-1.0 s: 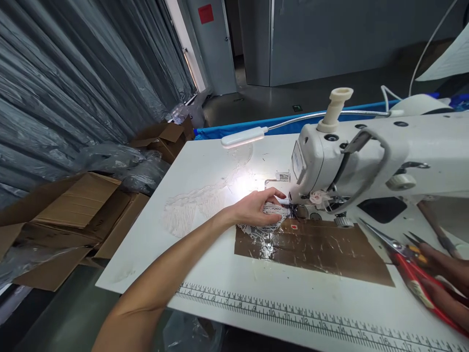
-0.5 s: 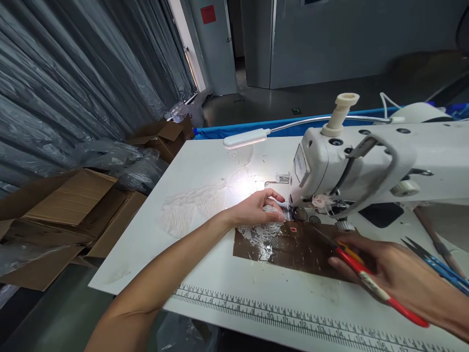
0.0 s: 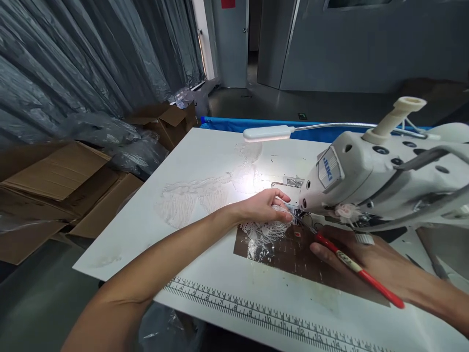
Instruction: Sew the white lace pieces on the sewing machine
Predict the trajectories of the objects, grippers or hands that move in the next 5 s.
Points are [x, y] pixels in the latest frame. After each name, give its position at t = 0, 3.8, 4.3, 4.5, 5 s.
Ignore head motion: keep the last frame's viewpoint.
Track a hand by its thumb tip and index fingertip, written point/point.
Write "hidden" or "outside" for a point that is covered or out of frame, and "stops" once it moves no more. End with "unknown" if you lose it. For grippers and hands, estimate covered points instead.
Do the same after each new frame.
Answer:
scissors with red and yellow handles: [326, 241] [408, 284] [370, 267] [356, 261] [332, 249]
white lace piece: [264, 229] [257, 221] [262, 222] [259, 224] [263, 233]
left hand: [294, 223]/[291, 205] [243, 214]/[242, 222] [279, 211]/[287, 197] [279, 207]/[272, 204] [291, 223]/[291, 206]

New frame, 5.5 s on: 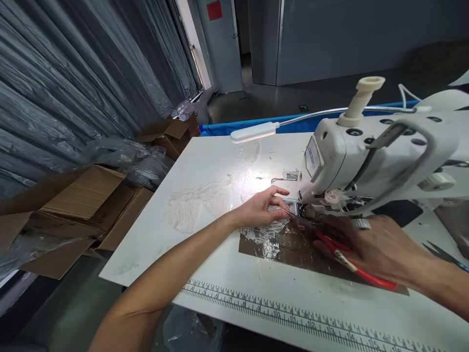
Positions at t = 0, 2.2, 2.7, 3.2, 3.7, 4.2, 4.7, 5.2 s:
scissors with red and yellow handles: [325, 236] hidden hidden hidden outside stops
white lace piece: [198, 202] [198, 208] [196, 207] [218, 216] [290, 312] [304, 256] [317, 249] [318, 257]
left hand: [289, 218]/[292, 197] [188, 197]/[188, 195] [185, 194]/[188, 195] [232, 229]/[235, 229] [280, 268]/[306, 263] [280, 238]/[273, 228] [292, 263]/[298, 248] [284, 229]/[288, 216]

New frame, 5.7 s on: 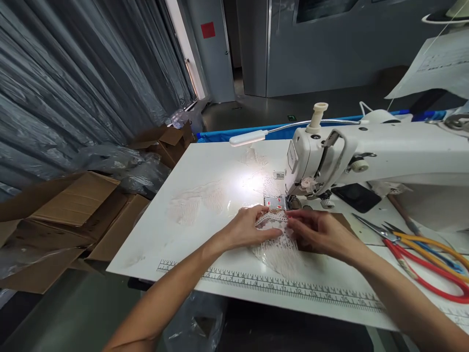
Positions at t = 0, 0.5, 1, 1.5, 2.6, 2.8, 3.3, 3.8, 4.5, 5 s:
white lace piece: [277, 238] [274, 228] [274, 225] [273, 227] stops
left hand: [280, 231]/[274, 213] [273, 223]/[262, 202] [270, 222]/[261, 204] [269, 228]/[260, 201] [267, 215]/[258, 200] stops
right hand: [289, 222]/[284, 219] [297, 226]/[284, 215] [298, 230]/[285, 220] [296, 233]/[282, 218] [298, 232]/[284, 219] [300, 231]/[284, 218] [303, 241]/[284, 232] stops

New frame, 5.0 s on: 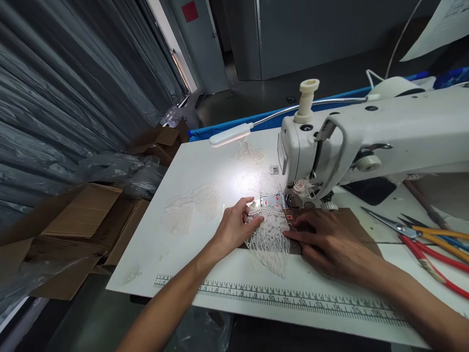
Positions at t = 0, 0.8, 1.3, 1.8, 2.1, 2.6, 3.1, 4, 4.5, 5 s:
white lace piece: [269, 233] [274, 242] [278, 237] [278, 226] [278, 225] [278, 224] [278, 226] [278, 210] [275, 202] [272, 195]
left hand: [263, 219]/[256, 200] [279, 230]/[283, 218] [287, 229]/[285, 212] [284, 223]/[287, 209] [283, 223]/[288, 208] [284, 224]/[289, 207] [284, 223]/[287, 215] [285, 229]/[286, 217] [287, 228]/[286, 212] [288, 221]/[287, 207]
right hand: [304, 246]/[283, 236] [305, 247]/[283, 233] [305, 243]/[284, 229] [304, 234]/[285, 222] [304, 234]/[284, 221] [302, 235]/[286, 222] [302, 234]/[286, 223] [299, 234]/[287, 220] [297, 232]/[286, 215] [299, 229]/[287, 214]

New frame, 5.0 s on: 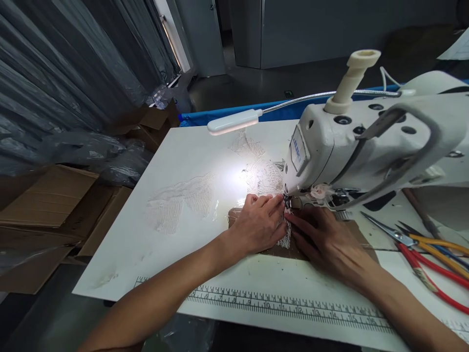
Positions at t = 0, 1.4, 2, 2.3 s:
left hand: [288, 223]/[286, 207] [283, 232]/[278, 232] [283, 214]/[283, 215] [286, 228]/[284, 232]
right hand: [298, 232]/[286, 216] [315, 229]/[302, 211] [299, 236]/[286, 224] [302, 251]/[282, 238]

